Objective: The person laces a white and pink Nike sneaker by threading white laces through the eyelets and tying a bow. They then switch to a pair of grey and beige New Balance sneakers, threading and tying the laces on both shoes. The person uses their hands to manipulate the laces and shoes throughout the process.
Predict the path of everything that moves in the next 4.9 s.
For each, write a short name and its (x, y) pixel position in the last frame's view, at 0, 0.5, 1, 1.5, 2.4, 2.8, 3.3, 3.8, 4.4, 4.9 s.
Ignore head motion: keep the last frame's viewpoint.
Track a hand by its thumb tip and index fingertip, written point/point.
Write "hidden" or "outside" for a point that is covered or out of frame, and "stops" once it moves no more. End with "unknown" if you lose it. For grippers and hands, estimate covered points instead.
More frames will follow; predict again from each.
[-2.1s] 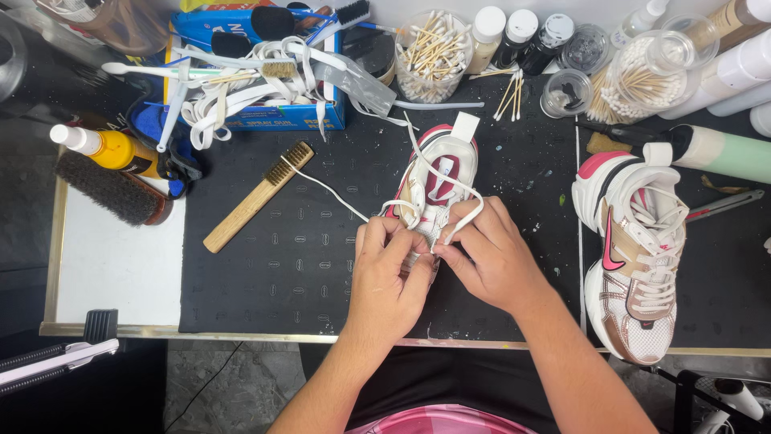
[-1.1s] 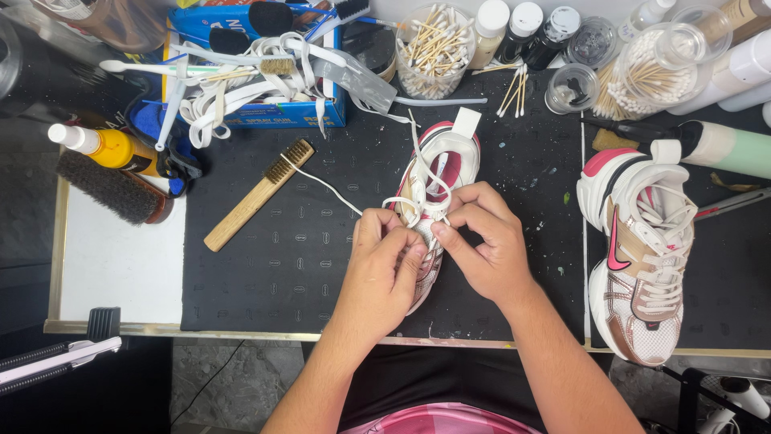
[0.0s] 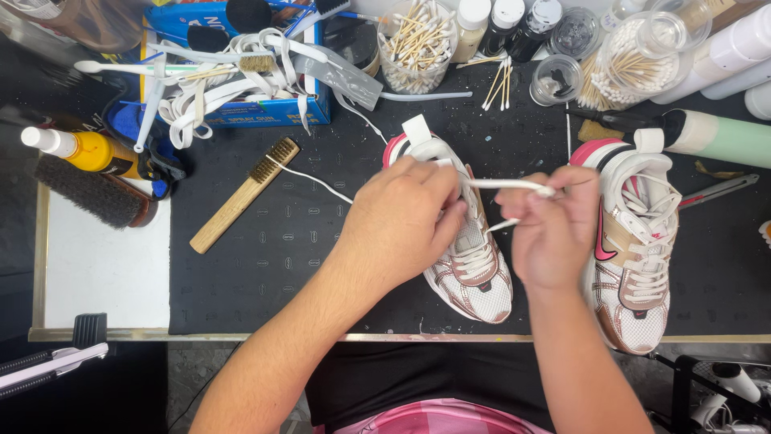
white and pink Nike sneaker: (451, 227) (467, 227) (467, 226) (413, 185) (421, 197) stops
white shoelace: (484, 224) (519, 229) (526, 224) (448, 210) (451, 217) (447, 208) (446, 210) (444, 213) (434, 216) (427, 220)
left hand: (457, 212)/(442, 204) (464, 216)/(458, 182) (464, 214)/(453, 200) (432, 164)/(419, 157) (445, 190)/(433, 169) (447, 192)/(434, 172) (446, 193)/(431, 176) (447, 193)/(432, 174) (447, 187)/(428, 174) (449, 186)/(433, 169)
right hand: (536, 196)/(553, 185) (687, 223)/(714, 200) outside (443, 260)/(447, 246) (482, 219)/(479, 210) (461, 211)/(463, 200) (454, 216)/(463, 206) (451, 225)/(457, 213) (428, 221)/(434, 202) (380, 322)/(360, 316)

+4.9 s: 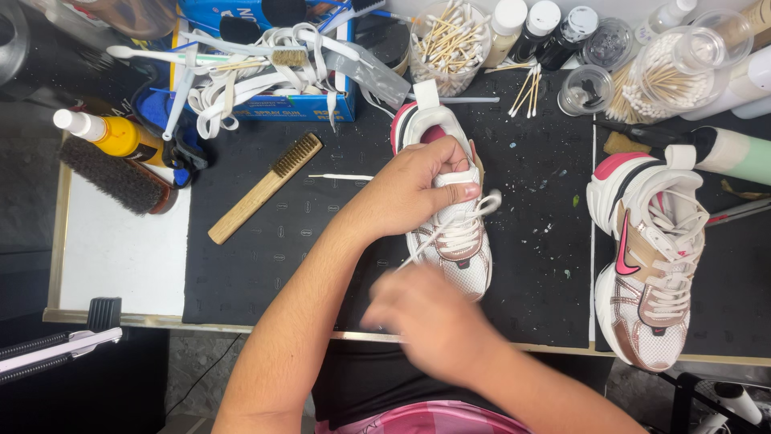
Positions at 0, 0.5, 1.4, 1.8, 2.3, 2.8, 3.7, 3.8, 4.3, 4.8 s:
white shoelace: (451, 225) (434, 245) (441, 232) (445, 229) (439, 225) (416, 198) (392, 194) (398, 204) (397, 214) (407, 268)
left hand: (476, 193)/(460, 174) (472, 189)/(455, 170) (435, 234)/(436, 214) (449, 223)/(439, 227) (433, 225)/(429, 215) (311, 158)/(312, 136) (275, 120)/(274, 119) (316, 157)/(321, 147) (314, 262)/(316, 247) (232, 249)/(252, 240)
right hand: (397, 324)/(377, 317) outside (469, 223)/(471, 204) (472, 224)/(467, 199) (473, 218)/(476, 205) (476, 212)/(481, 203) (424, 275)/(427, 270) (430, 283)/(436, 274) (453, 236)/(447, 216) (455, 226)/(451, 223)

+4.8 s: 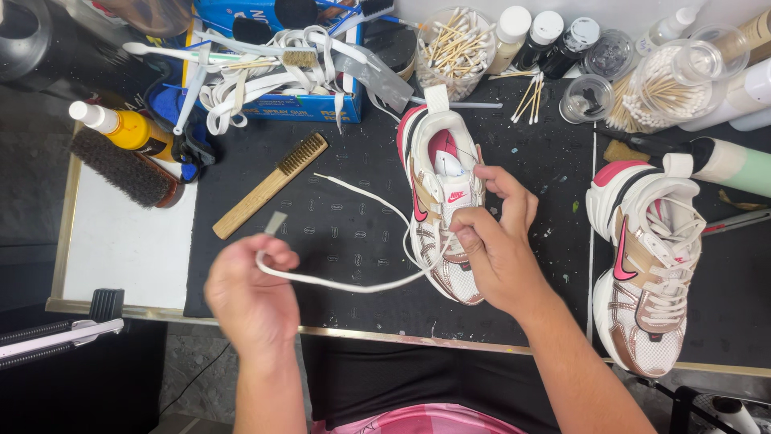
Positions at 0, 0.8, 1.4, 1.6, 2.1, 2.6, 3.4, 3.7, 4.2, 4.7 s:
white shoelace: (410, 268) (439, 236) (443, 231) (442, 229) (438, 227) (440, 222) (437, 221) (439, 222) (441, 217) (428, 213)
left hand: (239, 245)/(259, 236) (436, 225)/(430, 218) (438, 224)/(433, 218) (435, 222)/(431, 215) (427, 219)/(425, 217) (436, 215)/(429, 216) (434, 225)/(435, 190) (435, 217)/(431, 196) (436, 204)/(429, 197) (362, 120)/(369, 132)
right hand: (457, 228)/(454, 226) (452, 231)/(450, 217) (451, 212)/(445, 200) (448, 212)/(443, 200) (440, 213)/(435, 204) (441, 212)/(439, 207) (446, 212)/(458, 213) (445, 214)/(454, 215) (452, 217)/(455, 214) (467, 214)/(454, 220)

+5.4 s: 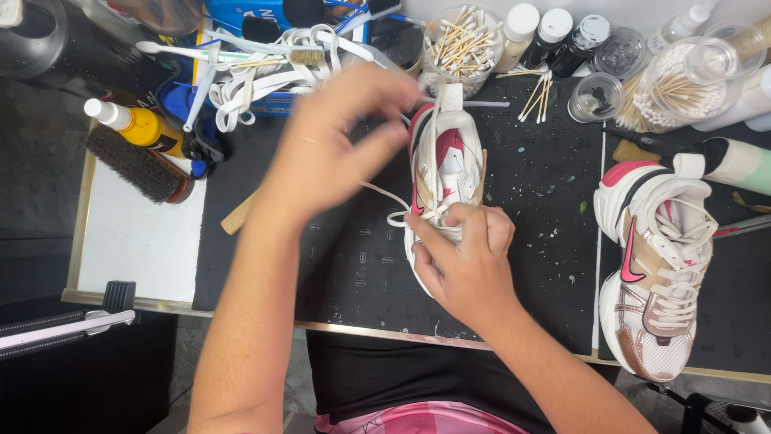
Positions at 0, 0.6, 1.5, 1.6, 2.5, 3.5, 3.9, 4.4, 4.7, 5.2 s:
white shoelace: (431, 205) (433, 236) (435, 237) (435, 237) (435, 237) (470, 236) (469, 252) (469, 255) (442, 237) (450, 239)
left hand: (402, 139)/(414, 95) (431, 193)/(430, 185) (415, 177)/(405, 179) (415, 173)/(405, 178) (432, 176)/(428, 165) (359, 240)/(350, 218) (436, 235)/(443, 219) (484, 287)/(483, 262) (480, 309)/(470, 295) (449, 240)/(450, 219)
right hand: (420, 251)/(411, 226) (425, 300)/(420, 287) (460, 189)/(454, 186) (460, 191)/(452, 185) (450, 191)/(459, 181) (684, 305)/(625, 285) (611, 257)/(600, 239) (493, 291)/(488, 277) (423, 358)/(423, 342) (479, 202)/(463, 186)

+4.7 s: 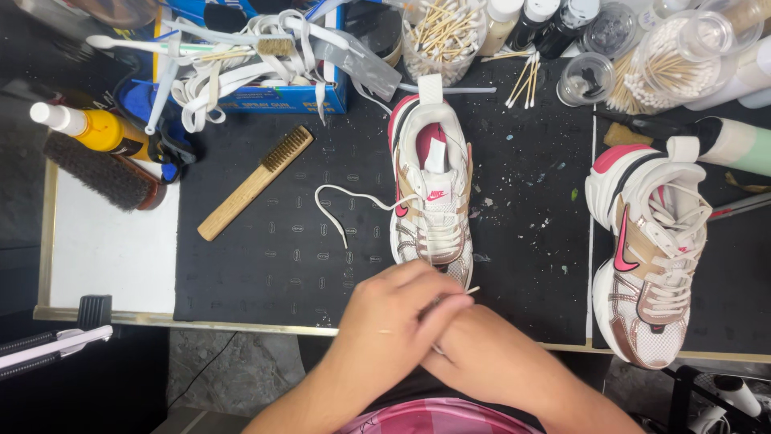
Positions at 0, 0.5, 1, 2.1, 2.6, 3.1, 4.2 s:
left hand: (471, 303)/(460, 289) (437, 233)/(437, 212) (441, 224)/(431, 216) (431, 221)/(425, 211) (432, 224)/(430, 208) (426, 221)/(422, 206) (408, 214)/(415, 200)
right hand: (415, 353)/(415, 336) (465, 192)/(448, 176) (456, 194)/(441, 173) (446, 212)/(440, 177) (446, 212)/(442, 177) (446, 213)/(443, 174) (432, 223)/(437, 205)

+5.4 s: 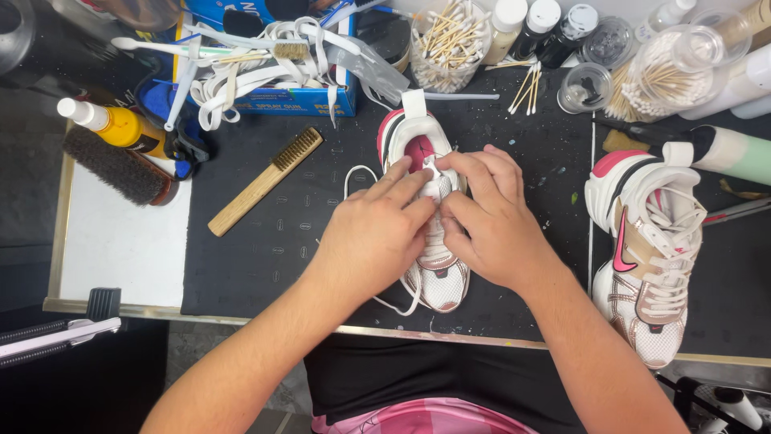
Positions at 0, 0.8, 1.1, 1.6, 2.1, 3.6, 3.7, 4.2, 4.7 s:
left hand: (419, 231)/(427, 207) (432, 230)/(427, 204) (430, 234)/(429, 206) (437, 222)/(436, 196) (423, 225)/(420, 215) (407, 211)/(413, 199) (418, 207)/(412, 199) (424, 184)/(417, 174) (421, 198)/(408, 186)
right hand: (444, 223)/(452, 213) (446, 224)/(452, 214) (451, 222)/(458, 212) (446, 216)/(441, 192) (453, 217)/(449, 212) (433, 228)/(436, 220) stops

